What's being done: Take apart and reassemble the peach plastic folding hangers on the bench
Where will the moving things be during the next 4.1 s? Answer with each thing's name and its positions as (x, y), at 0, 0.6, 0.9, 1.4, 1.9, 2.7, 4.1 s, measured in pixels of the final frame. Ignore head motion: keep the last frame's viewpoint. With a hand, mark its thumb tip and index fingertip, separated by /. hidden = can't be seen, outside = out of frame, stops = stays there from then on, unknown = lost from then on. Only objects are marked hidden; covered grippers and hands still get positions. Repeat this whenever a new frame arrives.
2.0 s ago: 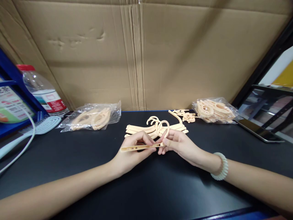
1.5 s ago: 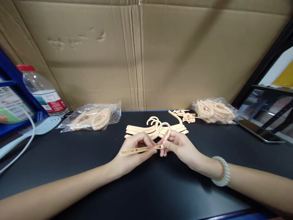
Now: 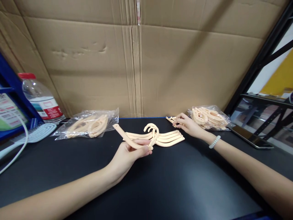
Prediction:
peach folding hanger: (141, 146) (139, 145) (138, 146) (143, 151) (150, 154) (152, 154) (155, 145)
peach hanger arm piece: (171, 121) (160, 121) (164, 128) (167, 135) (165, 136) (163, 137) (170, 148)
left hand: (152, 147)/(150, 144) (153, 149)/(149, 144) (153, 151)/(149, 148) (155, 157)/(153, 154) (155, 158)/(152, 155) (155, 154)/(149, 152) (135, 147)/(132, 150)
right hand: (177, 124)/(174, 126) (169, 130)/(167, 130) (160, 144)/(159, 139) (157, 149)/(155, 147) (156, 151)/(154, 148) (155, 154)/(156, 153) (177, 147)/(173, 143)

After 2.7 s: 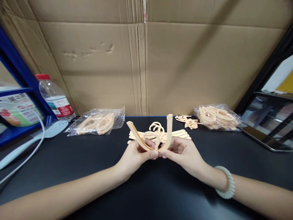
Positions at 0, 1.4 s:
peach folding hanger: (157, 152) (161, 144)
peach hanger arm piece: (169, 136) (176, 147)
left hand: (161, 153)/(155, 150) (141, 145)/(138, 148)
right hand: (161, 153)/(162, 151) (183, 146)/(179, 142)

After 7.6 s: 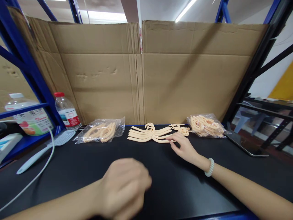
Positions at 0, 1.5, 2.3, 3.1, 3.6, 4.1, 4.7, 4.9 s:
peach hanger end hook piece: hidden (185, 128) (183, 123) (180, 131) (176, 131) stops
left hand: (146, 177)/(154, 171) (138, 142)/(142, 140) (137, 141)/(144, 137) (138, 141)/(141, 139) stops
right hand: (172, 142)/(166, 142) (188, 130)/(182, 130) (185, 124)/(183, 122) (176, 134)/(176, 133) (173, 135)/(173, 139) (173, 137)/(177, 139) stops

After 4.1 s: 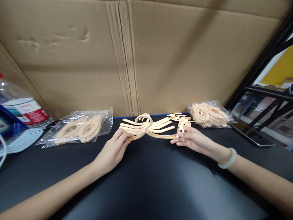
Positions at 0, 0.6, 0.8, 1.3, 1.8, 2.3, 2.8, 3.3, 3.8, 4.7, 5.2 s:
peach folding hanger: (146, 131) (148, 129) (148, 129) (146, 131) (149, 148) stops
peach hanger arm piece: (162, 136) (162, 136) (162, 135) (161, 140) (168, 154) (166, 152) stops
peach hanger end hook piece: (183, 128) (184, 129) (184, 129) (184, 135) (192, 149) (197, 155) stops
left hand: (129, 140)/(134, 138) (129, 141)/(135, 138) (130, 142)/(136, 138) (128, 143)/(131, 142) (127, 157)/(130, 157) (130, 146)/(133, 141) (134, 145)/(136, 137) (128, 145)/(130, 144) (122, 139)/(128, 134) stops
right hand: (176, 132)/(180, 134) (176, 134)/(180, 133) (176, 132)/(180, 133) (185, 123)/(184, 125) (191, 145)/(188, 141) (179, 139)/(171, 133) (170, 146)/(163, 130) (179, 141)/(175, 138) (180, 133)/(176, 133) (179, 135)/(171, 131) (186, 124)/(181, 124)

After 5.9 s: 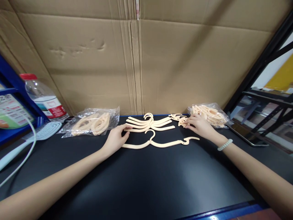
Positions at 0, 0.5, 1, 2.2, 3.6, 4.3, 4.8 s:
peach folding hanger: (150, 126) (150, 126) (150, 126) (151, 122) (151, 123) (151, 120) (150, 120)
peach hanger end hook piece: (185, 122) (189, 120) (195, 114) (188, 122) (184, 123) (188, 121) (189, 120)
right hand: (184, 125)/(183, 125) (188, 119)/(185, 120) (198, 109)/(194, 108) (181, 123)/(181, 124) (179, 127)/(184, 128) (178, 126)/(182, 128) (179, 125)/(182, 127)

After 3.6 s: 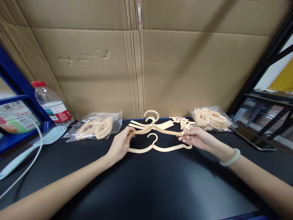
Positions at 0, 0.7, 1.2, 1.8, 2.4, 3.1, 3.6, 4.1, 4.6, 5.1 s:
peach folding hanger: (153, 126) (153, 123) (152, 124) (150, 130) (153, 147) (153, 143) stops
peach hanger end hook piece: (187, 126) (191, 125) (192, 124) (192, 124) (190, 144) (190, 141) stops
left hand: (131, 134)/(135, 134) (133, 135)/(136, 135) (137, 138)/(138, 135) (129, 139)/(126, 142) (125, 153)/(126, 159) (128, 150)/(133, 151) (134, 139)/(136, 137) (132, 136)/(136, 136) (133, 137)/(136, 136) (134, 138)/(137, 137)
right hand: (182, 131)/(187, 132) (181, 129)/(185, 131) (181, 129)/(184, 130) (191, 124)/(188, 123) (191, 146)/(192, 145) (189, 143)/(192, 143) (186, 131)/(183, 130) (184, 133)/(179, 135) stops

